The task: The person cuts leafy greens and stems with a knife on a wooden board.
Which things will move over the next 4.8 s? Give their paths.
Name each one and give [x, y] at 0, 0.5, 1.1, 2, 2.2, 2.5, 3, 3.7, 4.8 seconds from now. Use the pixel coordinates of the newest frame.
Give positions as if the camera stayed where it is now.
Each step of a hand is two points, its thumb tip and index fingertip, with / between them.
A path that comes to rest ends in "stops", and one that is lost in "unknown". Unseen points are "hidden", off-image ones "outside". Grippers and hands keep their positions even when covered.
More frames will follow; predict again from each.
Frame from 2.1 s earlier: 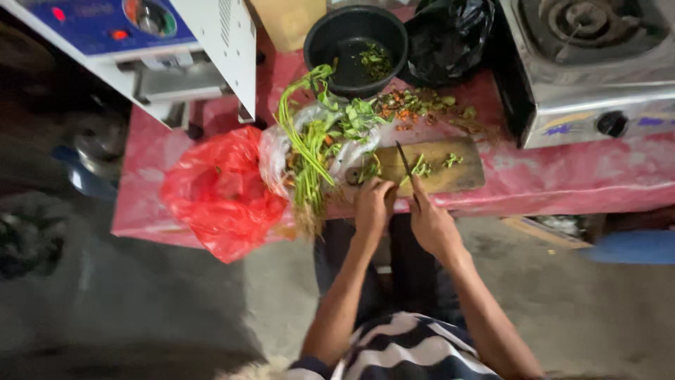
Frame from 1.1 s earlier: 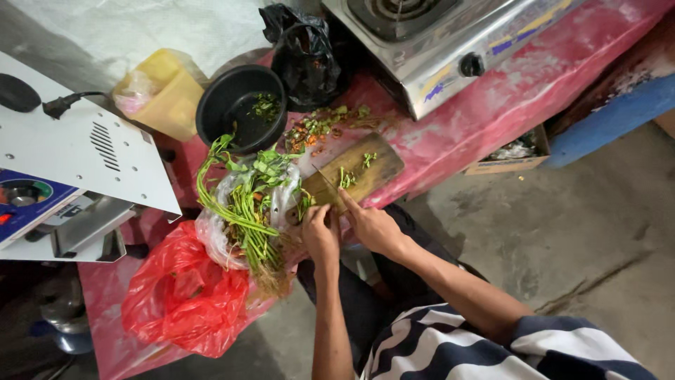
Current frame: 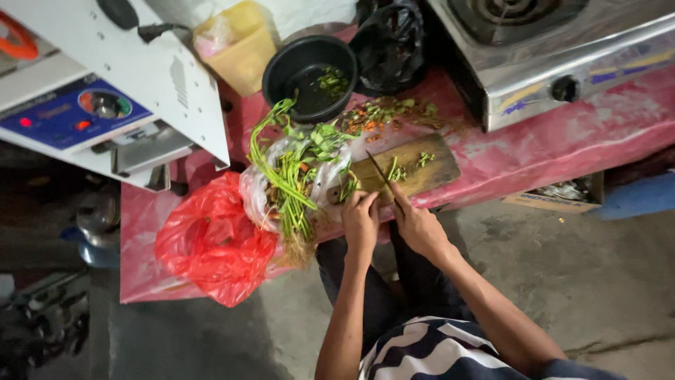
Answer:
dark-bladed kitchen knife: [384, 177] [379, 180] [373, 179] [376, 185] [372, 185] [376, 184] [373, 181] [366, 179] [377, 185]
left hand: [375, 201]/[376, 193] [372, 200]/[374, 195] [366, 202]/[370, 189] [366, 202]/[369, 189] [366, 200]/[370, 187] [367, 201]/[370, 190] [364, 203]/[367, 192] [363, 203]/[366, 191] [375, 186]/[376, 179]
right hand: [393, 209]/[394, 178] [391, 206]/[388, 181] [387, 207]/[387, 180] [390, 210]/[389, 187] [385, 212]/[383, 186] [390, 212]/[389, 188] [385, 205]/[382, 182] [379, 202]/[378, 181] [386, 206]/[381, 184]

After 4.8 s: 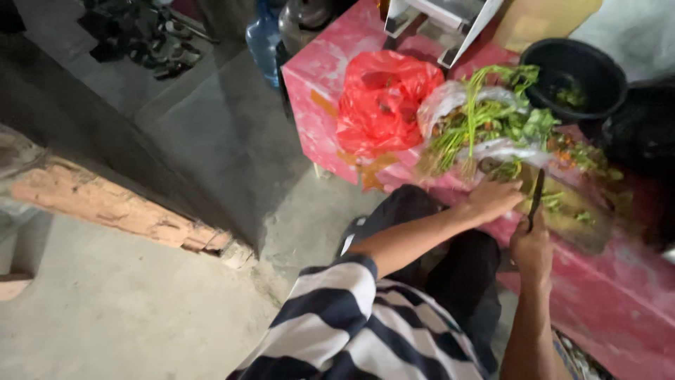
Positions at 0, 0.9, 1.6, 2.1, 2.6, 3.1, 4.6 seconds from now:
dark-bladed kitchen knife: [537, 196] [542, 198] [557, 206] [562, 204] [563, 191] [558, 191] [583, 208]
thin green stem: hidden hidden [540, 209] [547, 204] [546, 193] [542, 197] [547, 192]
left hand: [513, 201]/[519, 198] [520, 193]/[524, 188] [528, 209]/[533, 207] [532, 204]/[538, 202] [530, 194]/[540, 194] [525, 198]/[532, 195] [535, 197]/[547, 189]
right hand: [524, 216]/[538, 199] [531, 224]/[540, 206] [547, 227]/[565, 211] [550, 228]/[569, 208] [555, 218]/[572, 198] [558, 219]/[569, 199] [574, 237]/[589, 223]

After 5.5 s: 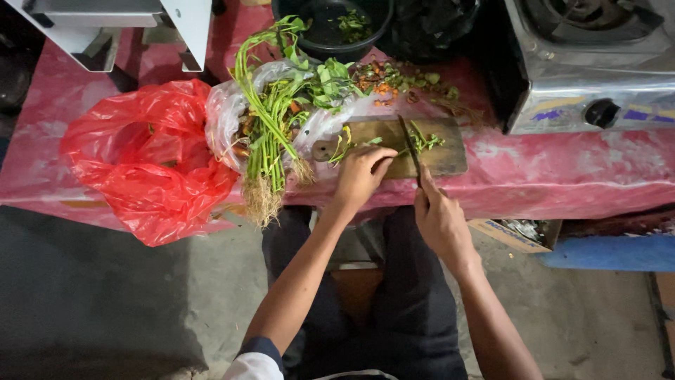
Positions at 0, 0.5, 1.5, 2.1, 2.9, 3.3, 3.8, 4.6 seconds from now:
dark-bladed kitchen knife: [411, 148] [407, 146] [408, 143] [408, 144] [410, 156] [408, 147] [411, 145] [421, 158]
left hand: [391, 159]/[393, 152] [391, 159]/[398, 153] [391, 156]/[397, 151] [391, 159]/[394, 149] [386, 164]/[395, 151] [381, 163]/[397, 142] [379, 169]/[402, 147] [345, 162]/[340, 155]

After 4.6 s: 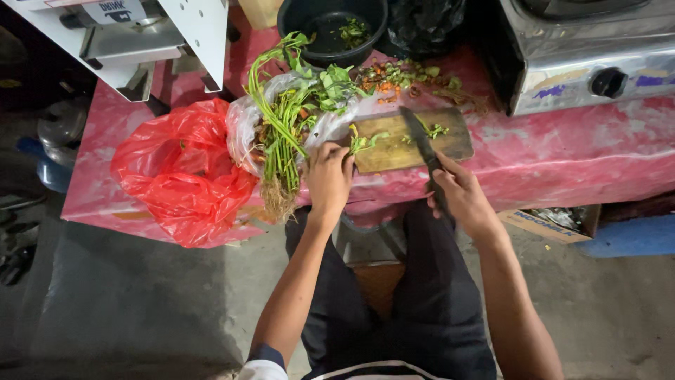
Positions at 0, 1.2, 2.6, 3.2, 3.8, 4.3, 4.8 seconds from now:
dark-bladed kitchen knife: [423, 145] [488, 131] [422, 137] [414, 142] [405, 139] [419, 136] [420, 134]
small bunch of leafy green stems: [362, 141] [384, 134] [394, 141] [390, 143] [388, 140] [394, 138] [394, 142]
left hand: [353, 156]/[348, 150] [371, 145]/[379, 132] [403, 143]/[402, 138] [398, 145]/[399, 139] [398, 141]/[401, 137] [404, 137]/[404, 134] [402, 144]/[403, 136]
right hand: [435, 169]/[429, 148] [488, 164]/[495, 143] [435, 165]/[436, 144] [425, 170]/[428, 150] [412, 174]/[418, 153] [424, 167]/[430, 146] [427, 164]/[427, 146]

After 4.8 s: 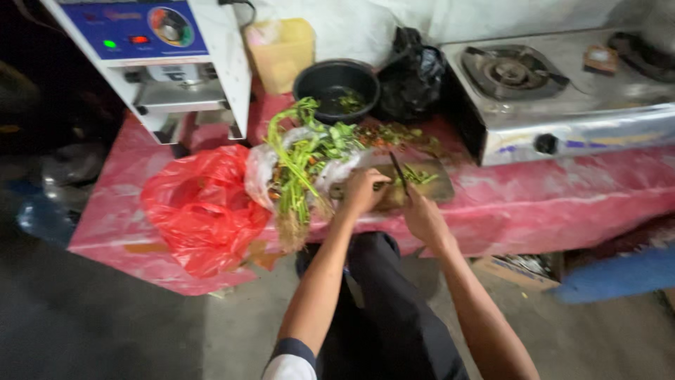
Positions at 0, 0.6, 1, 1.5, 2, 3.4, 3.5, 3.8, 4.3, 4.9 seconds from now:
dark-bladed kitchen knife: [401, 176] [396, 186] [398, 189] [408, 185] [404, 189] [405, 196] [404, 197] [407, 192] [398, 190] [398, 194]
small bunch of leafy green stems: [380, 186] [375, 190] [376, 188] [383, 192] [380, 195] [381, 200] stops
left hand: [386, 187]/[387, 181] [382, 195]/[382, 187] [386, 194]/[385, 189] [391, 194]/[393, 187] [386, 196]/[389, 190] [391, 198]/[389, 194] stops
right hand: [408, 199]/[407, 186] [405, 209]/[402, 197] [406, 210]/[405, 198] [412, 204]/[412, 196] [405, 205]/[404, 200] [408, 226]/[412, 205] [406, 226]/[411, 203] [414, 220]/[417, 203] [403, 220]/[407, 198] [405, 218]/[408, 199]

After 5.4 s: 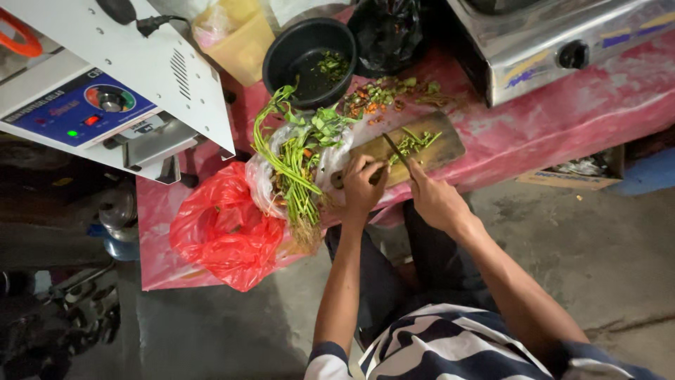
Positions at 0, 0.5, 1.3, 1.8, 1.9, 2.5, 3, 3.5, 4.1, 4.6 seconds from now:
right hand: [413, 183]/[414, 158] [410, 185]/[412, 156] [414, 183]/[425, 181] stops

